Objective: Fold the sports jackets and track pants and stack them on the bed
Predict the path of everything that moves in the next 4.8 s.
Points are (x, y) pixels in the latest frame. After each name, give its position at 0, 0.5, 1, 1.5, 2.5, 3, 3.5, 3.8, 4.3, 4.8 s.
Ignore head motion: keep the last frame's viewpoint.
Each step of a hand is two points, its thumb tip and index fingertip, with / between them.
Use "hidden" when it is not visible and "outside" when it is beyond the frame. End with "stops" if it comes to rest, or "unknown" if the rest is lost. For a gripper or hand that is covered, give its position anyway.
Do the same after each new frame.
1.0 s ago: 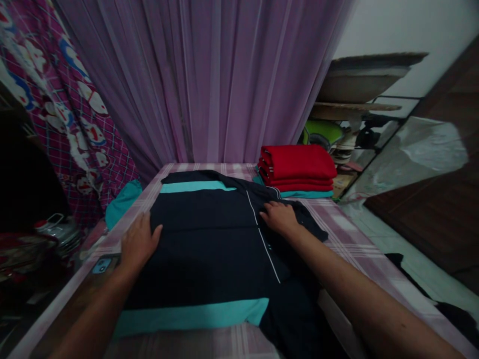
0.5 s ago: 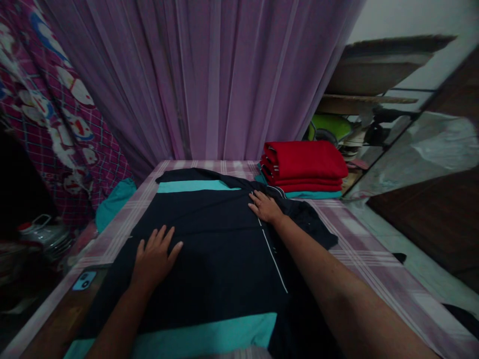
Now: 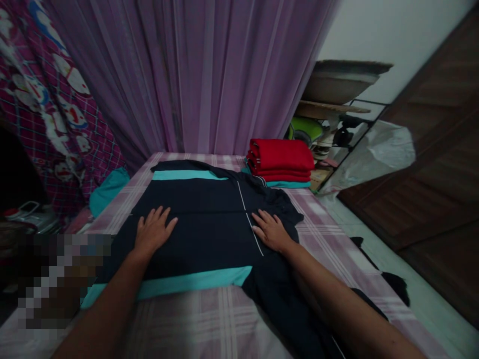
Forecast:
left hand: (175, 219)/(168, 209) (215, 240)/(212, 226) (228, 251)/(222, 234) (228, 251)/(222, 233) (166, 248)/(161, 232) (147, 243)/(142, 233) (147, 258)/(146, 243) (150, 256)/(148, 241) (206, 271)/(203, 244) (200, 276)/(201, 248)
right hand: (255, 228)/(253, 215) (264, 225)/(262, 215) (294, 243)/(301, 268) (292, 280)/(309, 291) (258, 230)/(258, 217) (258, 229)/(258, 217) (262, 230)/(261, 217) (265, 229)/(264, 217) (255, 250)/(254, 232) (256, 251)/(254, 233)

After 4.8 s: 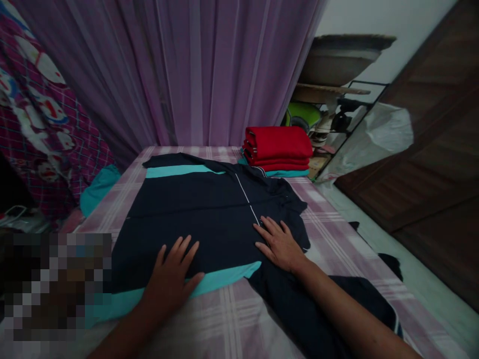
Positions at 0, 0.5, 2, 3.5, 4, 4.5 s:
navy sports jacket with turquoise panels: (204, 211) (205, 214) (211, 219) (213, 226) (216, 231) (213, 218)
left hand: (199, 272)/(198, 244) (198, 270)/(198, 243) (188, 284)/(188, 260) (123, 288)/(130, 280) (129, 274)/(127, 267) (135, 244)/(133, 244)
right hand: (256, 243)/(252, 225) (257, 241)/(255, 224) (352, 302)/(356, 295) (289, 252)/(293, 249) (280, 216)/(276, 199) (262, 148)/(263, 140)

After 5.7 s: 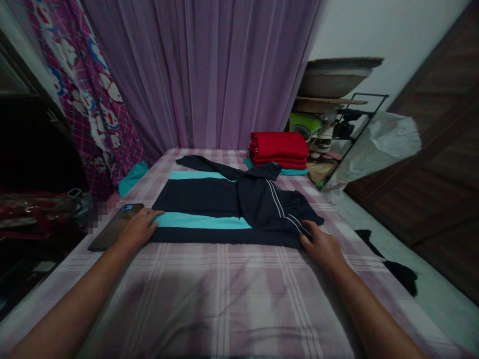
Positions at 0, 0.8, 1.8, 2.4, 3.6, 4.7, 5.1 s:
left hand: (156, 222)/(161, 214) (180, 214)/(181, 214) (181, 229)/(180, 213) (196, 211)/(195, 204) (214, 167)/(209, 161) (170, 160)/(168, 155) (147, 193)/(151, 194)
right hand: (301, 236)/(301, 225) (257, 209)/(259, 201) (276, 232)/(271, 219) (293, 226)/(293, 225) (290, 226)/(290, 227) (290, 227)/(286, 225) (289, 226)/(281, 225)

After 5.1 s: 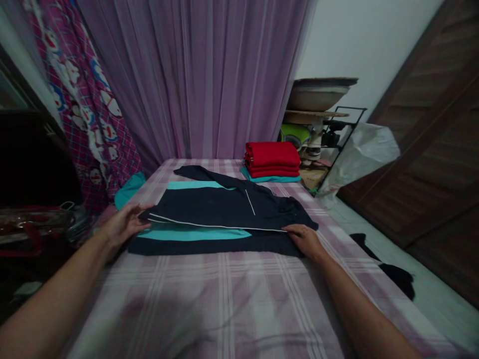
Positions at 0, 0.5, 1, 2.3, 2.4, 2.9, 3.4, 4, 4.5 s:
left hand: (149, 203)/(152, 204) (154, 232)/(158, 229) (190, 229)/(186, 216) (184, 231)/(184, 222) (182, 231)/(182, 222) (181, 233)/(180, 223) (174, 234)/(175, 223) (192, 232)/(189, 220) (184, 250)/(185, 236)
right hand: (288, 231)/(280, 230) (290, 234)/(283, 233) (214, 222)/(215, 207) (306, 244)/(304, 246) (308, 236)/(303, 240) (302, 233)/(301, 236) (296, 235)/(293, 232) (263, 233)/(260, 220) (277, 244)/(271, 232)

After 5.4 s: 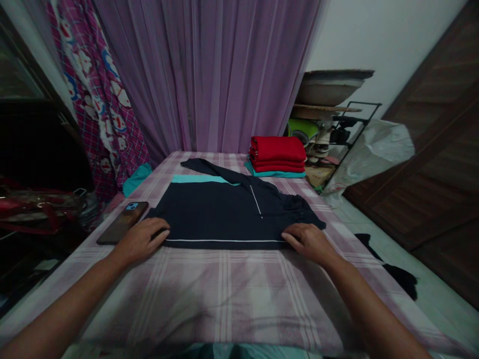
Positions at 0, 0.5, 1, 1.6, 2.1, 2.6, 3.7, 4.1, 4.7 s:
navy sports jacket with turquoise panels: (230, 212) (226, 213) (224, 214) (223, 215) (224, 212) (223, 216) (221, 218) stops
left hand: (169, 231)/(171, 228) (187, 217)/(184, 205) (194, 192)/(189, 196) (198, 187)/(196, 182) (196, 186)/(192, 181) (193, 185)/(190, 181) (169, 201)/(178, 202) (169, 202)/(178, 203) (166, 200)/(173, 202)
right hand: (280, 232)/(278, 233) (246, 225)/(245, 214) (253, 188)/(250, 191) (247, 170)/(248, 170) (244, 178)/(241, 178) (219, 173)/(223, 173) (266, 226)/(283, 234) (280, 186)/(265, 176) (283, 198)/(278, 199)

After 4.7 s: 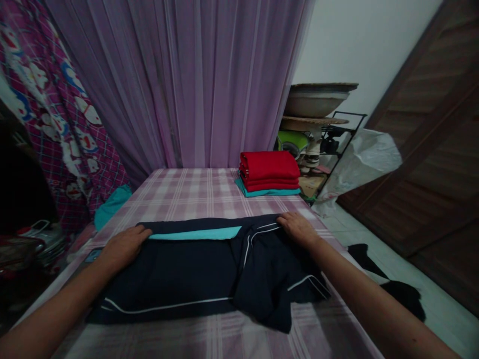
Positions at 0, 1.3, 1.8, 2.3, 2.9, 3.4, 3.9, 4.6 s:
navy sports jacket with turquoise panels: (211, 263) (216, 255) (212, 254) (213, 253) (221, 260) (221, 259) (223, 256) (226, 258)
left hand: (142, 242)/(153, 240) (180, 223)/(181, 214) (193, 232)/(192, 223) (242, 266)/(244, 254) (240, 257)/(233, 242) (167, 311)/(163, 290) (168, 348)/(168, 324) (129, 314)/(140, 321)
right hand: (281, 226)/(275, 226) (255, 208)/(255, 197) (266, 216)/(261, 213) (270, 252)/(272, 249) (250, 271)/(251, 249) (271, 231)/(260, 217) (272, 223)/(268, 216) (278, 231)/(272, 232)

